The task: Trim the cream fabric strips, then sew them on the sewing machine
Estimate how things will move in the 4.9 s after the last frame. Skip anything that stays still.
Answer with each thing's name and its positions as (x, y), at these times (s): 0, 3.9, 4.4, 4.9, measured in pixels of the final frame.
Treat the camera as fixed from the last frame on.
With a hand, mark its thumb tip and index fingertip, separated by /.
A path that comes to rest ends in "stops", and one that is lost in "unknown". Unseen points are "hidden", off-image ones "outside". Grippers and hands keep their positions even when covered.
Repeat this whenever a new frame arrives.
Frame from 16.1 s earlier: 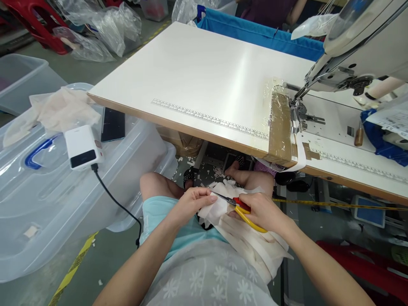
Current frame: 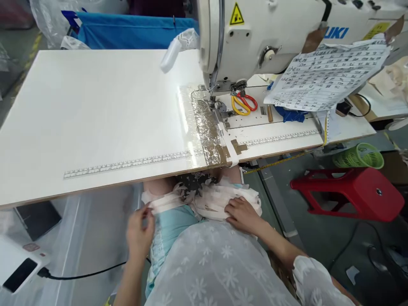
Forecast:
cream fabric strip: hidden (206, 152) (205, 152) (176, 184)
right hand: (228, 215)/(228, 214) (261, 150)/(261, 137) (275, 141)/(275, 133) (249, 179)/(243, 177)

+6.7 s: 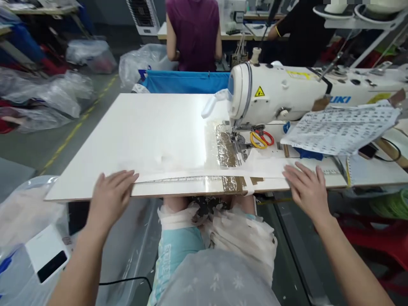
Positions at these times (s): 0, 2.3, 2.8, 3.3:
cream fabric strip: (214, 172) (230, 179) (198, 198) hidden
right hand: (294, 178)/(283, 172) (285, 179)/(284, 168) (281, 200)/(274, 196) (250, 230)/(251, 232)

